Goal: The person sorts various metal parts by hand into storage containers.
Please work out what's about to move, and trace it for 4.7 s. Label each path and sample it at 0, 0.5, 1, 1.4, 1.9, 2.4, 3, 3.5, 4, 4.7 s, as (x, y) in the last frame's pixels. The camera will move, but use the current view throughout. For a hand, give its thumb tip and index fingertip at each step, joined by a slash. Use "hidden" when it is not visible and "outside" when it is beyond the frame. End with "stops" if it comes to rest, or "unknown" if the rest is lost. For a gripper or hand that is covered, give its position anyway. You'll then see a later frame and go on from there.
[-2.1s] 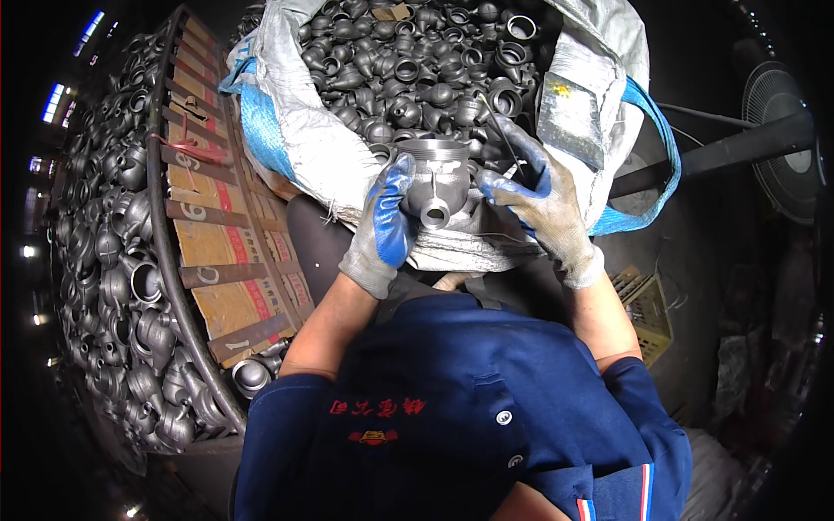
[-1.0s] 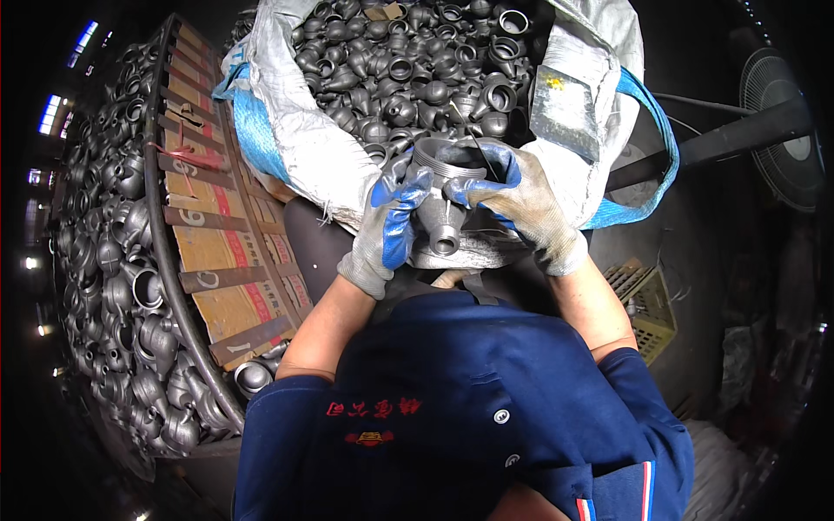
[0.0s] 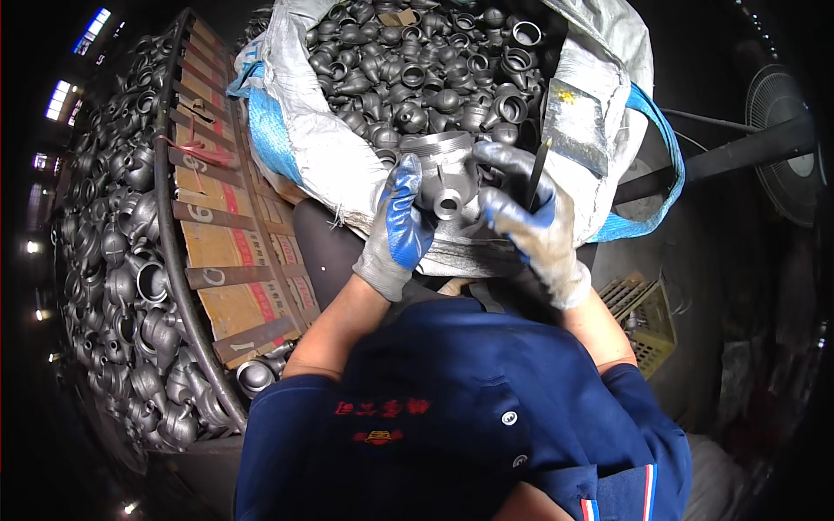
gray cast metal valve body: (443, 176) (458, 169) (466, 175) (464, 177) (467, 200) (482, 216) (494, 199) (479, 179) (488, 160) (460, 167)
thin metal scraper blade: (537, 173) (540, 207) (534, 230) (509, 198) (542, 219) (577, 198) (599, 181) (567, 194) (595, 163) (557, 156)
left hand: (400, 159)/(440, 153) (427, 169)/(430, 149) (444, 203)/(449, 181) (462, 207)/(460, 179) (467, 235)/(469, 134) (477, 247)/(484, 178) (477, 248)/(467, 234) (476, 196)/(477, 184) (434, 167)/(458, 157) (398, 162)/(411, 150)
right hand: (478, 202)/(485, 160) (488, 216)/(486, 194) (488, 228)/(483, 217) (487, 207)/(495, 165) (495, 229)/(495, 206) (509, 213)/(515, 193) (525, 194)/(536, 173) (499, 206)/(509, 187) (541, 166)/(547, 144) (522, 170)/(517, 164)

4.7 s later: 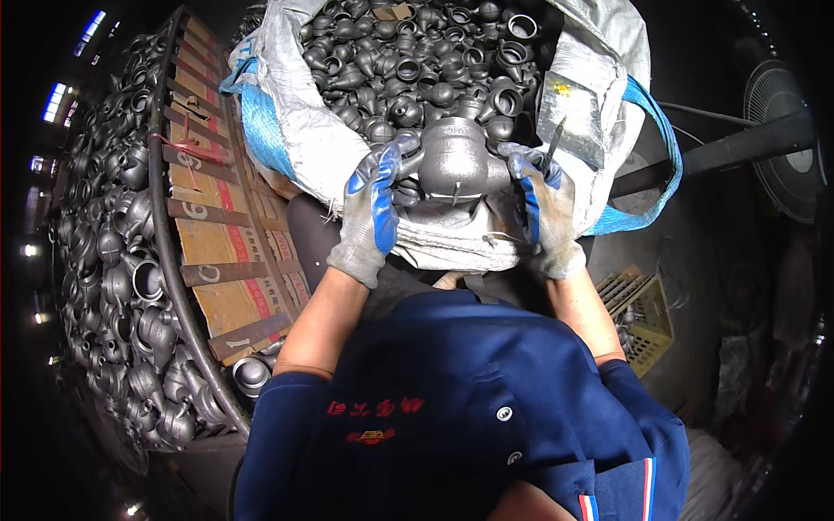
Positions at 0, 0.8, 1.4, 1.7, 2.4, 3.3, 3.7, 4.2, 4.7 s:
gray cast metal valve body: (453, 160) (444, 164) (428, 171) (323, 107) hidden hidden hidden hidden hidden
gray cast metal valve body: hidden hidden hidden hidden hidden hidden (507, 127) (429, 144) (445, 190)
thin metal scraper blade: (551, 148) (546, 158) (522, 156) (511, 156) (488, 158) (492, 192) (499, 181) (476, 148) (510, 107)
left hand: (390, 155)/(404, 143) (379, 146)/(399, 141) (379, 147)/(389, 133) (282, 80)/(289, 76) (106, 141)/(116, 131) (522, 141)/(525, 145) (513, 125)/(514, 129) (418, 144)/(431, 134) (368, 102)/(417, 99)
right hand: (516, 163)/(511, 157) (508, 195)/(503, 166) (498, 157)/(488, 171) (492, 168)/(475, 164) (486, 191)/(468, 182) (496, 217)/(476, 209) (500, 206)/(477, 197) (455, 178)/(473, 130) (487, 159)/(481, 136)

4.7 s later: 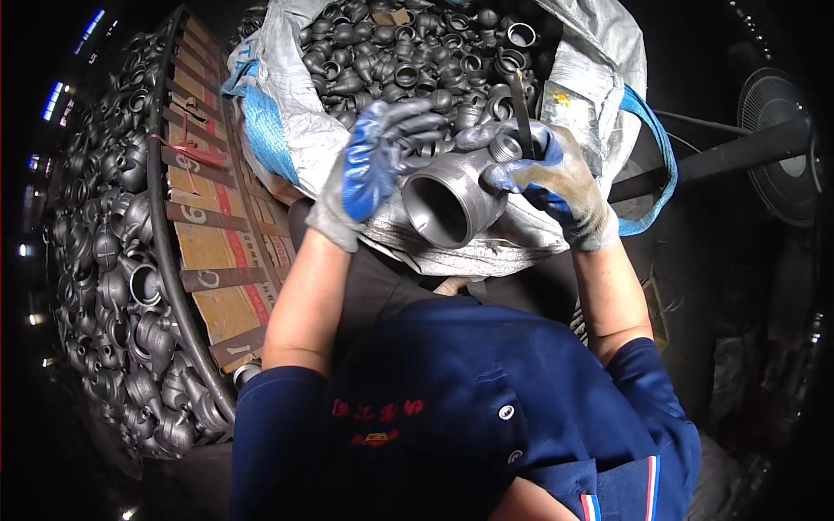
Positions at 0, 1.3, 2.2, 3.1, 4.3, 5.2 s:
gray cast metal valve body: (456, 195) (433, 145) (447, 153) (462, 152) (476, 190) (609, 267)
thin metal scraper blade: (521, 117) (531, 169) (535, 168) (536, 166) (605, 132) (635, 300)
left hand: (383, 107)/(429, 106) (381, 131)/(431, 121) (396, 138)/(421, 128) (419, 151)/(415, 115) (472, 155)/(464, 120) (617, 231)/(624, 210)
right hand: (498, 167)/(492, 144) (490, 198)/(487, 158) (493, 190)/(495, 170) (512, 200)/(500, 203) (547, 165)/(549, 143) (625, 298)/(600, 295)

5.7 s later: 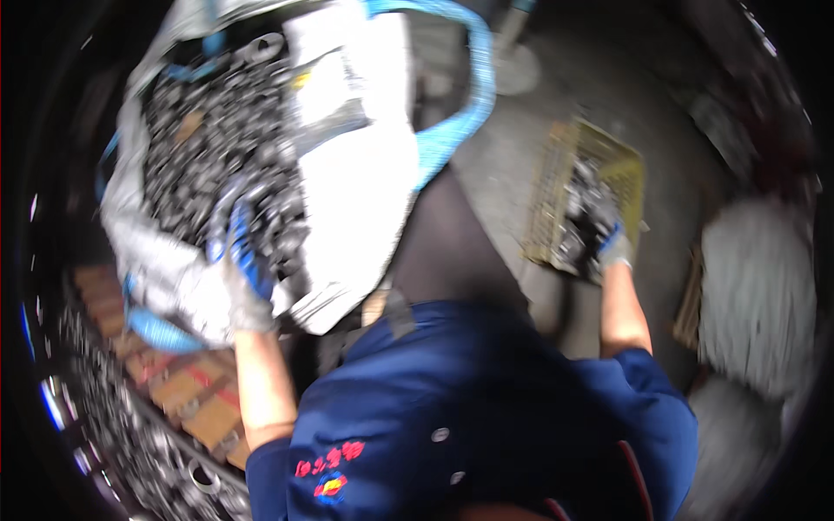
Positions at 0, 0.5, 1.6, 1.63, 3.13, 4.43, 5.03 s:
gray cast metal valve body: (297, 158) (297, 158) (303, 176) (299, 177) (233, 264) (233, 270) (229, 272)
thin metal scraper blade: (523, 172) (520, 158) hidden hidden (267, 182) (296, 191) (294, 200)
left hand: (241, 208)/(244, 184) (273, 178)/(273, 174) (298, 175)/(293, 175) (292, 177)/(289, 177) (204, 268)/(221, 230) (201, 291)/(184, 262) (209, 287)/(197, 263)
right hand: (607, 220)/(597, 220) (514, 161)/(486, 172) (485, 168)/(470, 181) (485, 167)/(469, 180) (263, 233)/(256, 217) (300, 210)/(289, 234) (309, 264)/(284, 250)

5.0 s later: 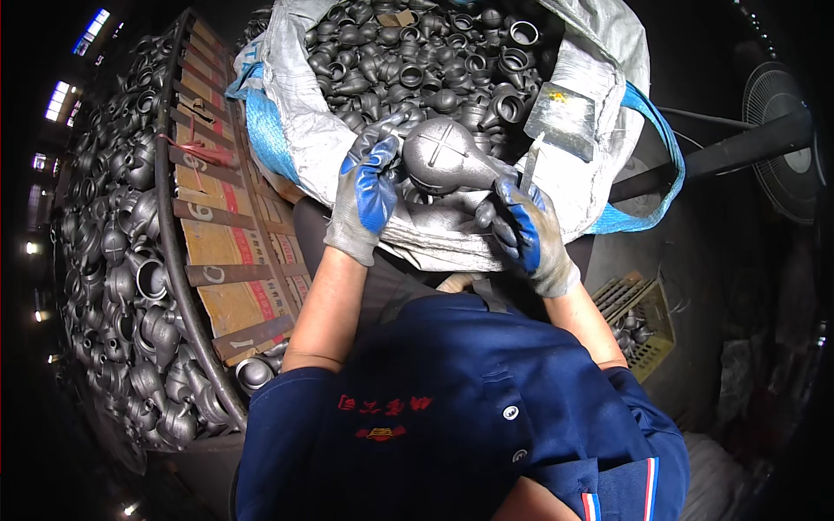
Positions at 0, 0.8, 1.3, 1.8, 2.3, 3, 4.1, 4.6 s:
gray cast metal valve body: (444, 155) (469, 184) (443, 167) stops
thin metal scraper blade: (530, 167) (553, 126) (493, 185) (489, 180) (486, 188) (482, 205) (475, 195) (471, 196)
left hand: (391, 143)/(399, 118) (477, 238)/(459, 135) (468, 217)/(421, 125) (461, 218)/(416, 132) (461, 215)/(412, 134) stops
right hand: (491, 214)/(483, 186) (524, 170)/(509, 158) (514, 218)/(499, 182) (519, 225)/(508, 193) (515, 226)/(500, 195) (509, 223)/(487, 203) (509, 236)/(492, 200) (515, 233)/(497, 202)

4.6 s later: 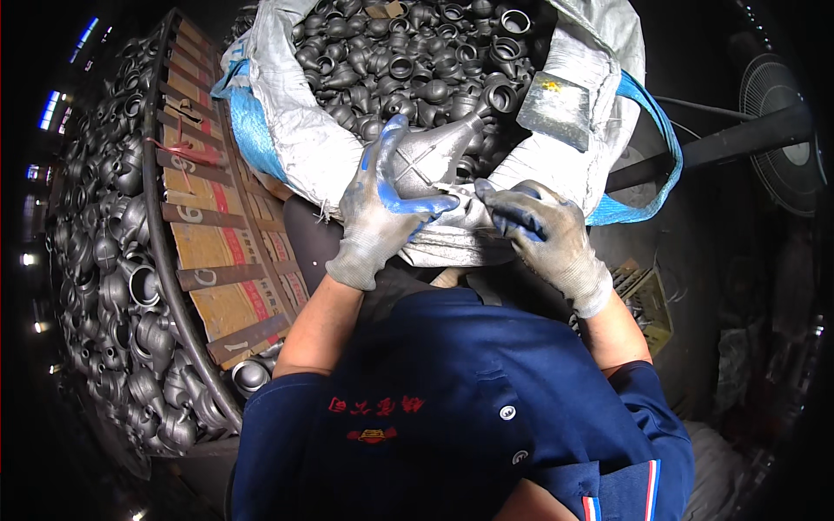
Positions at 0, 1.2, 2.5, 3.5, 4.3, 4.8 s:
gray cast metal valve body: (429, 160) (441, 168) (476, 192) (453, 172) (436, 156) (273, 100)
thin metal scraper blade: (463, 190) (534, 159) (557, 144) (549, 152) (528, 151) (484, 134)
left hand: (449, 204)/(398, 125) (465, 213)/(412, 132) (483, 231)/(459, 154) (380, 152)/(401, 132) (369, 144)/(381, 132) (229, 102)/(236, 94)
right hand: (509, 227)/(490, 196) (498, 198)/(517, 144) (512, 166)/(508, 160) (504, 193)/(504, 166) (499, 164)/(489, 173) (488, 169)/(473, 160)

